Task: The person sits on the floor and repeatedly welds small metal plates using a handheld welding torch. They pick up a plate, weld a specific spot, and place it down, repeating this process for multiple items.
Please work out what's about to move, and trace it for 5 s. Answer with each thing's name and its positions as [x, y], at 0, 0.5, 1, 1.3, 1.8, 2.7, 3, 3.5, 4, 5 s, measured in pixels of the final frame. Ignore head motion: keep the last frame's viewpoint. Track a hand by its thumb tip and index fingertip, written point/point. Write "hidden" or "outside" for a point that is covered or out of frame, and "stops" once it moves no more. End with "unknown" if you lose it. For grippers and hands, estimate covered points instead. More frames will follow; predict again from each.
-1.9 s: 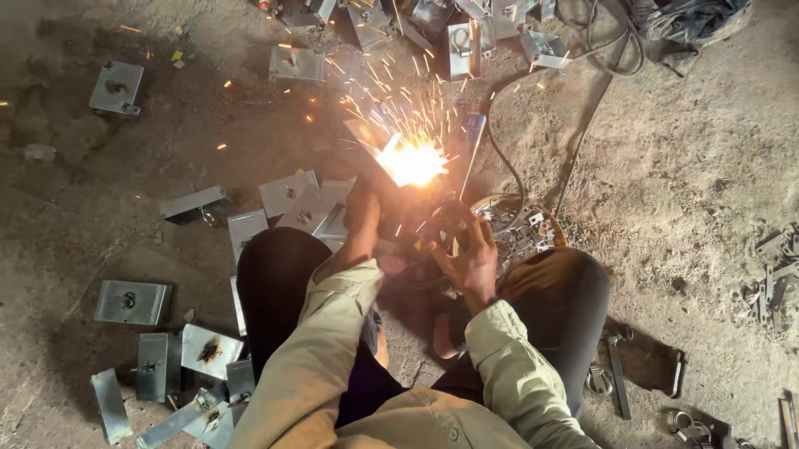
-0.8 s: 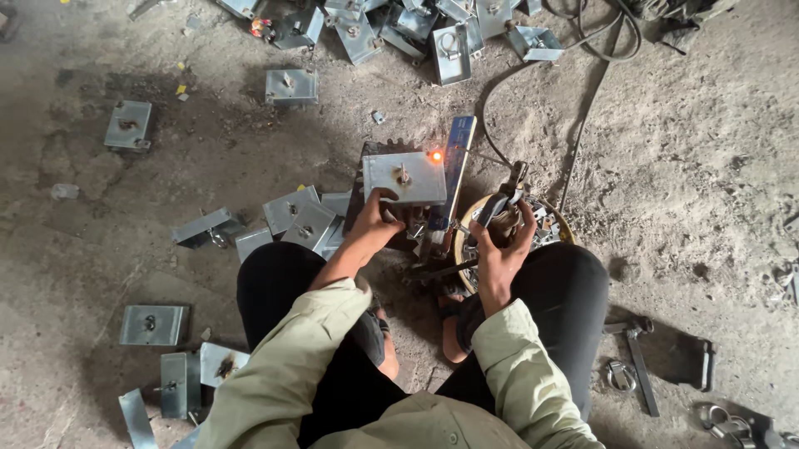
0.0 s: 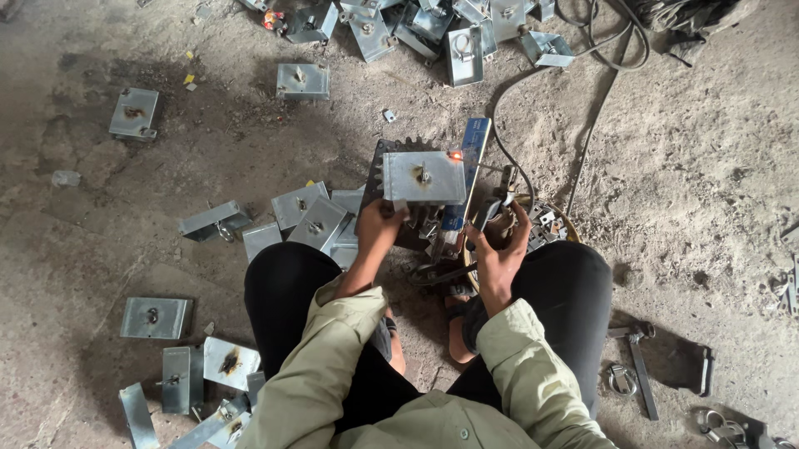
handheld welding torch: [498, 210] [489, 212] [454, 234] [445, 230] [437, 232] [429, 238] [429, 234] [436, 227] [475, 221] [520, 222]
small metal tab: [399, 206] [397, 198] [397, 196] [397, 197] [396, 197] hidden hidden hidden hidden [445, 186]
left hand: [406, 211]/[397, 207] [395, 200]/[394, 202] [392, 195]/[390, 201] [391, 196]/[390, 201] [391, 197]/[390, 203] [391, 196]/[384, 193] [396, 196]/[380, 190] [398, 204]/[389, 199] [393, 199]/[390, 201] [393, 197]/[403, 200]
right hand: [471, 230]/[513, 203] [463, 233]/[506, 206] [433, 257]/[478, 222] [427, 258]/[468, 222] [421, 262]/[457, 224] [414, 261]/[434, 220] [411, 254]/[432, 216] [416, 249]/[447, 210] [447, 243]/[490, 214] [504, 232]/[532, 224]

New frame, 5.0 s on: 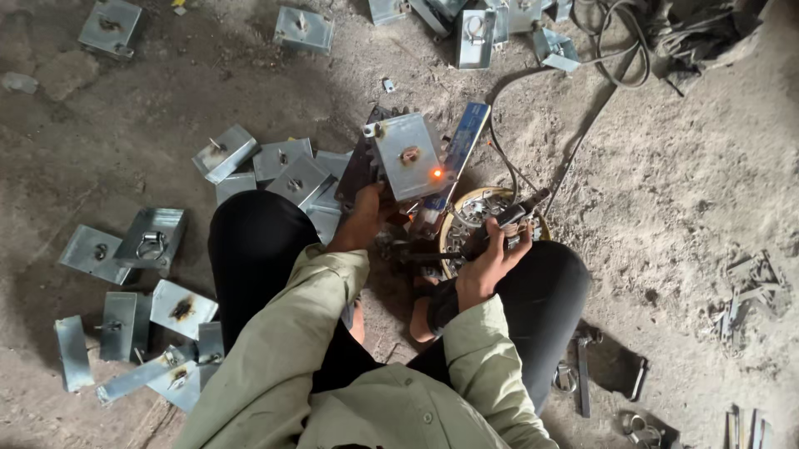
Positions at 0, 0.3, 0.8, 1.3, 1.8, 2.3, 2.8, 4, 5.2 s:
handheld welding torch: [509, 218] [499, 212] [451, 214] [450, 218] [455, 220] [456, 219] [457, 218] [482, 206] [490, 200]
galvanized metal box plate: [409, 156] [408, 142] [402, 132] [403, 132] [404, 131] [403, 133] [403, 134] hidden hidden
galvanized metal box plate: [151, 238] [151, 238] [151, 238] [151, 238] [151, 238] [151, 238] [151, 238] [151, 238] [130, 248]
small metal tab: [436, 175] [425, 177] [430, 158] hidden hidden hidden hidden hidden hidden
left hand: [383, 181]/[392, 184] [386, 164]/[388, 154] [387, 163]/[387, 149] [392, 165]/[393, 155] [389, 166]/[390, 158] [389, 164]/[390, 157] [387, 164]/[388, 159] [288, 21]/[282, 4] [177, 285]/[176, 281]
right hand: [493, 227]/[521, 221] [472, 229]/[514, 213] [432, 239]/[469, 198] [431, 237]/[468, 199] [436, 236]/[475, 202] [437, 237]/[471, 201] [436, 237]/[471, 203] [460, 229]/[496, 209] [474, 218]/[497, 205]

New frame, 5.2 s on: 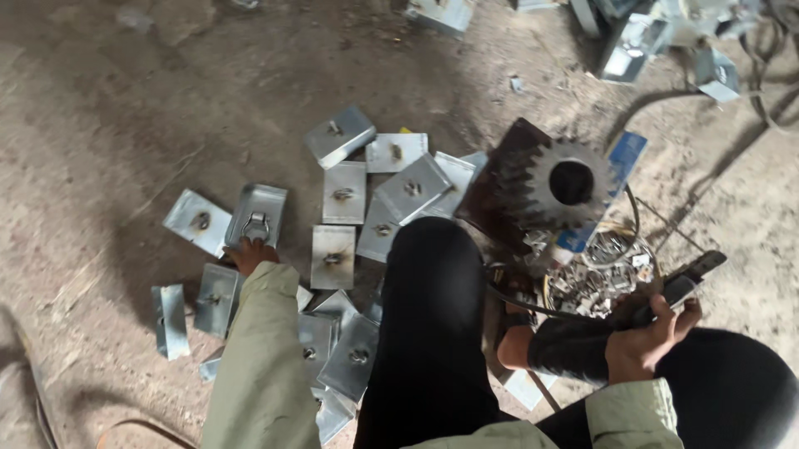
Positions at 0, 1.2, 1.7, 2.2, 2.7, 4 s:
handheld welding torch: [674, 289] [714, 331] [709, 328] [711, 329] [704, 324] [684, 324]
galvanized metal box plate: [256, 218] [586, 185] stops
left hand: [273, 252]/[270, 246] [491, 144]/[497, 131] [497, 240]/[495, 230] [498, 253]/[510, 242] [482, 230]/[481, 223] [527, 261]/[525, 249]
right hand: [650, 303]/[678, 295] [702, 348]/[715, 328] [705, 341]/[709, 321] [703, 341]/[704, 320] [701, 335]/[699, 316] [680, 331]/[682, 316]

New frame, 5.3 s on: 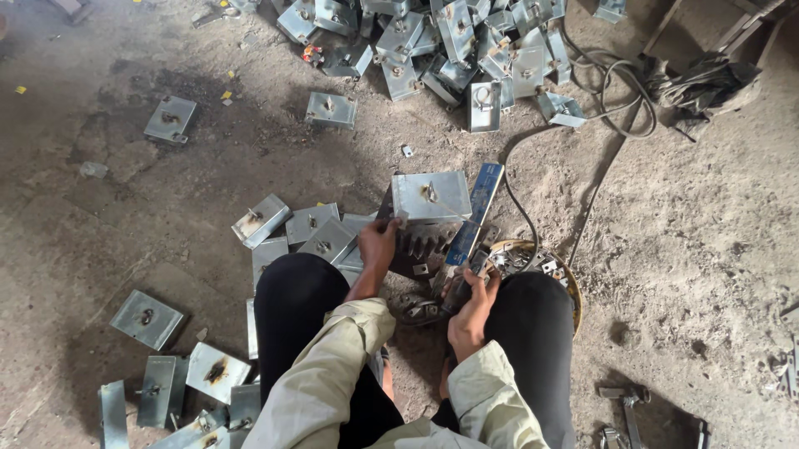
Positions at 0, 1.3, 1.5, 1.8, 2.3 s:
handheld welding torch: [469, 272] [436, 254] stops
left hand: [397, 220]/[389, 224] [397, 219]/[393, 220] [398, 220]/[394, 221] [398, 220]/[394, 221] [384, 310]/[382, 308]
right hand: [467, 274]/[483, 260] [415, 271]/[455, 242] stops

